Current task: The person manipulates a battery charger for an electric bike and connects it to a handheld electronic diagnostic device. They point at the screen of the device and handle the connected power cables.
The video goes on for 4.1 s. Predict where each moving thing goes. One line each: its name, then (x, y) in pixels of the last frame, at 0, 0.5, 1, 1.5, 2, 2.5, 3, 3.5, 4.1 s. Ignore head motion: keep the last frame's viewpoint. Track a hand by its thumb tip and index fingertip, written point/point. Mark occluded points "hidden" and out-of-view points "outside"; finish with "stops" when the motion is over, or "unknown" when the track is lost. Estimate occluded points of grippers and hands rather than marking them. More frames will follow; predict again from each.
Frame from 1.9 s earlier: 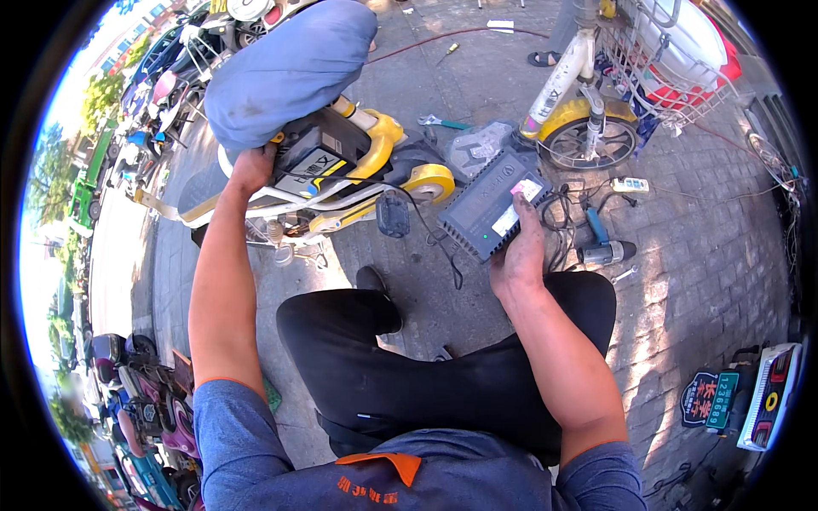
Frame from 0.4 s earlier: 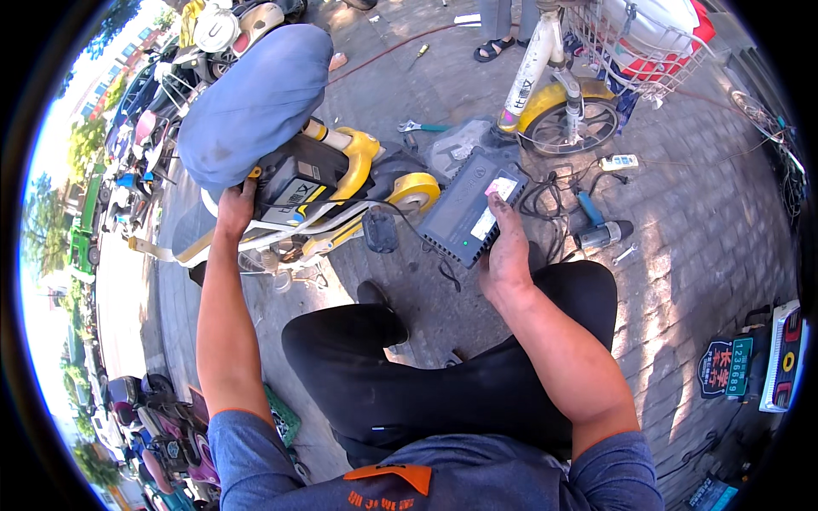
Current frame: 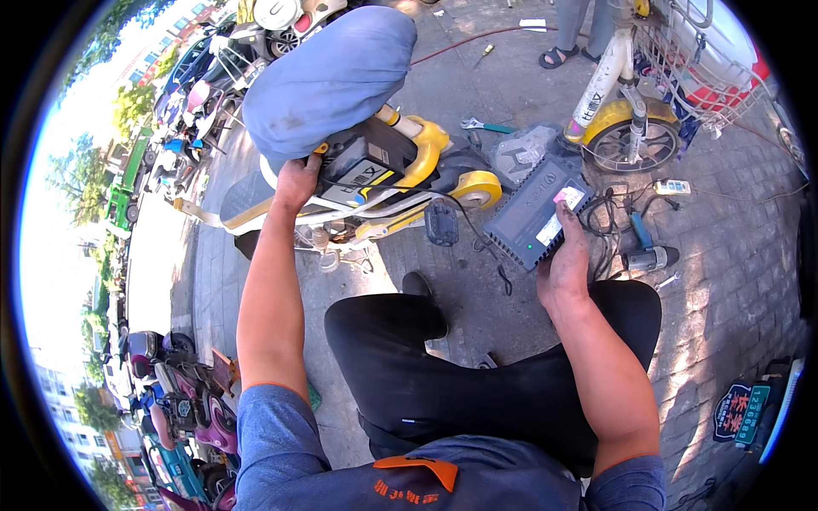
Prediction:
left hand: (320, 151)/(311, 164) (317, 154)/(309, 164) (313, 153)/(307, 162) (314, 156)/(308, 168) (326, 154)/(321, 159) (326, 149)/(318, 151) (326, 148)/(327, 151) (322, 154)/(320, 162) (321, 182)/(316, 196)

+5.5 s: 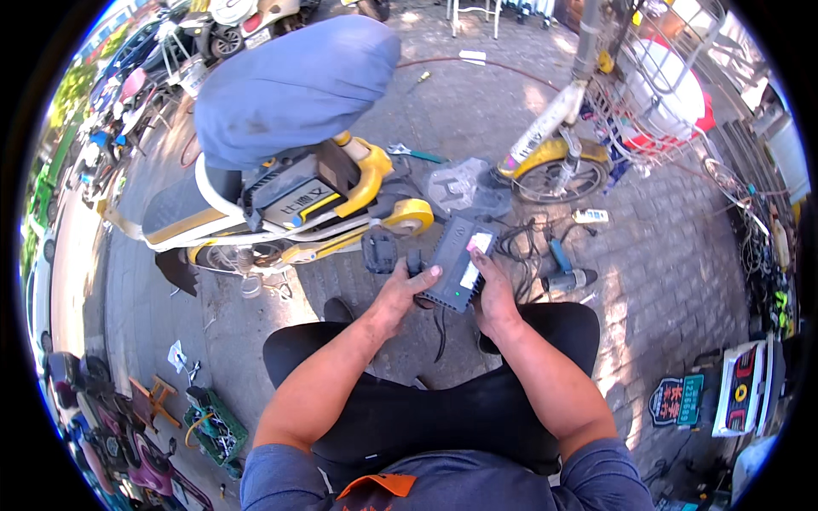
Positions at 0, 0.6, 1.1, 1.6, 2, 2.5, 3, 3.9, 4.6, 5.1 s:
black battery charger with cords: (458, 263) (471, 318) (459, 326) (475, 307) (471, 317) (473, 312) (473, 307) (470, 279) (471, 181) (466, 184)
left hand: (436, 265)/(429, 260) (456, 344)/(444, 304) (453, 351)/(443, 326) (465, 331)/(459, 302) (464, 339)/(454, 315) (468, 333)/(455, 311) (467, 327)/(455, 308) (463, 299)/(445, 279) (478, 190)/(459, 197) (488, 290)/(483, 256)
right hand: (478, 250)/(467, 247) (578, 246)/(586, 240) (580, 214)/(588, 211) (590, 224)/(590, 218) (578, 221)/(581, 220) (579, 223)/(586, 226) (580, 219)/(589, 220) (568, 221)/(568, 224) (499, 199)/(502, 182) (523, 238)/(521, 226)

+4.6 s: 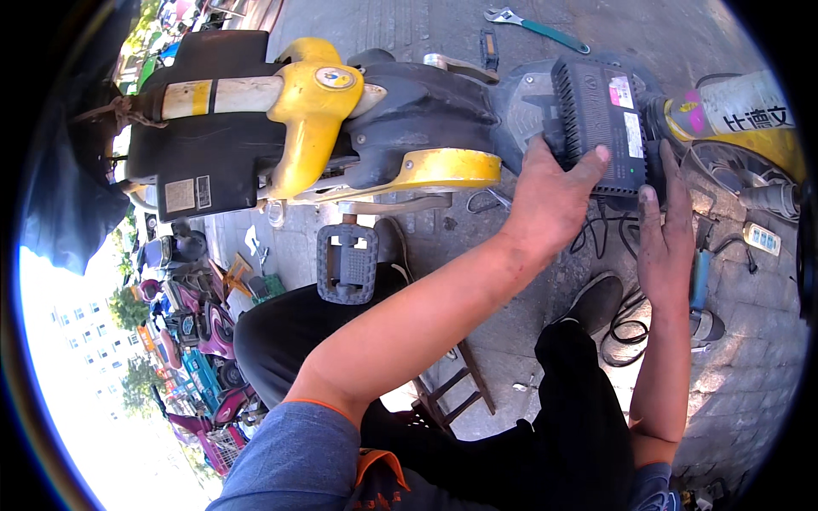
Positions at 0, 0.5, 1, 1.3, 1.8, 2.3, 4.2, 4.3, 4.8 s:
left hand: (610, 156)/(574, 144) (480, 427)/(511, 370) (424, 372)/(434, 345) (429, 366)/(434, 339) (408, 349)/(409, 333) (413, 347)/(413, 325) (421, 335)/(414, 318) (420, 333)/(412, 318) (410, 330)/(403, 315)
right hand: (650, 188)/(668, 149) (653, 295)/(663, 263) (453, 457)/(462, 429) (455, 396)/(474, 365) (425, 383)/(440, 348) (425, 383)/(441, 347) (432, 389)/(446, 347) (433, 390)/(446, 347) (426, 392)/(435, 349)

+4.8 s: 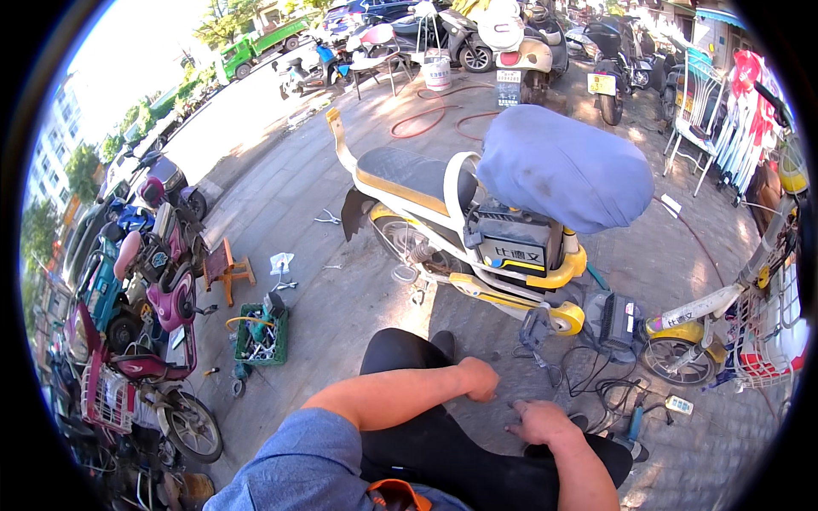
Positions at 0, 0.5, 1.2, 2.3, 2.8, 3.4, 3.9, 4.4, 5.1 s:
left hand: (492, 396)/(481, 388) (495, 391)/(497, 372) (505, 410)/(508, 394) (498, 403)/(501, 387) (497, 403)/(500, 385) (494, 404)/(497, 387) stops

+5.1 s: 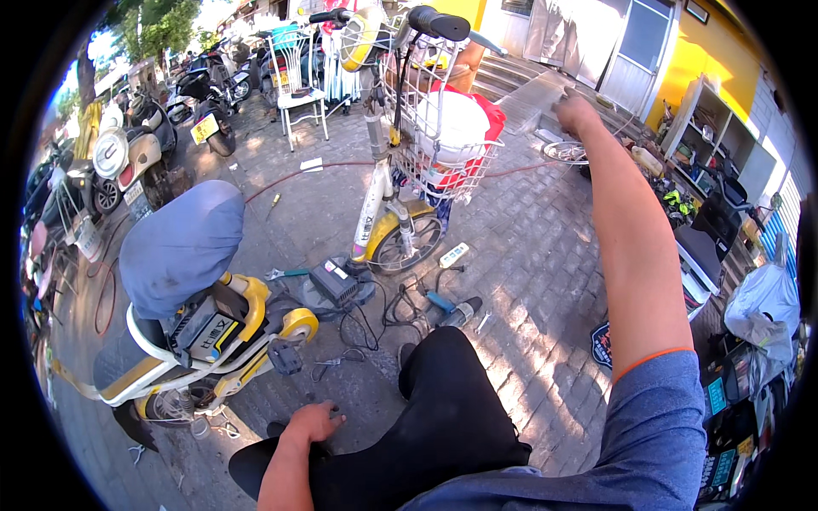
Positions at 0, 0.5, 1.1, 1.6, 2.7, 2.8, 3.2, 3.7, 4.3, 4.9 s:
left hand: (344, 420)/(333, 412) (342, 420)/(331, 411) (338, 421)/(328, 412) (324, 421)/(311, 413) (341, 420)/(331, 411) (337, 422)/(326, 413) (347, 415)/(337, 407) (345, 416)/(335, 409) (346, 413)/(335, 401) (346, 411)/(334, 395)
right hand: (563, 118)/(568, 94) (568, 125)/(567, 93) (585, 88)/(577, 74) (563, 87)/(556, 77) (598, 89)/(594, 70) (588, 87)/(584, 69) (606, 78)/(604, 59) (574, 102)/(589, 99) stops

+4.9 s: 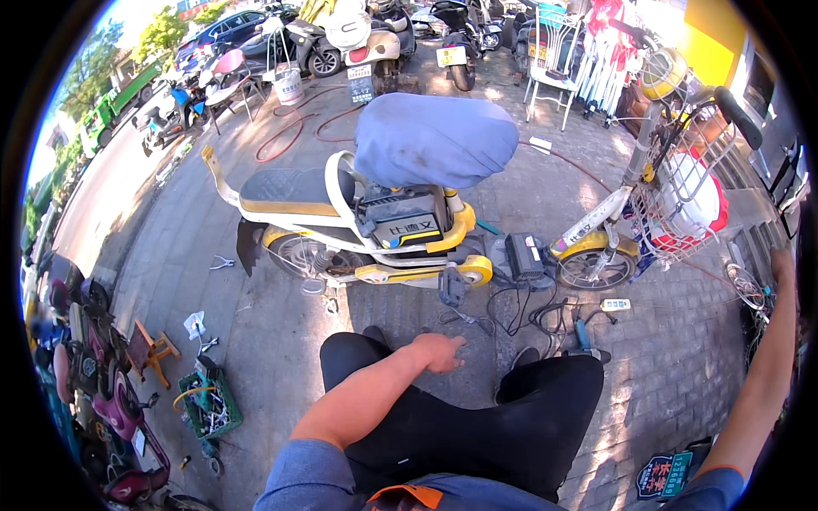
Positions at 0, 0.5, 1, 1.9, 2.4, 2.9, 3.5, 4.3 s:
left hand: (463, 365)/(462, 345) (456, 367)/(451, 353) (451, 367)/(446, 355) (467, 368)/(463, 353) (461, 368)/(455, 354) stops

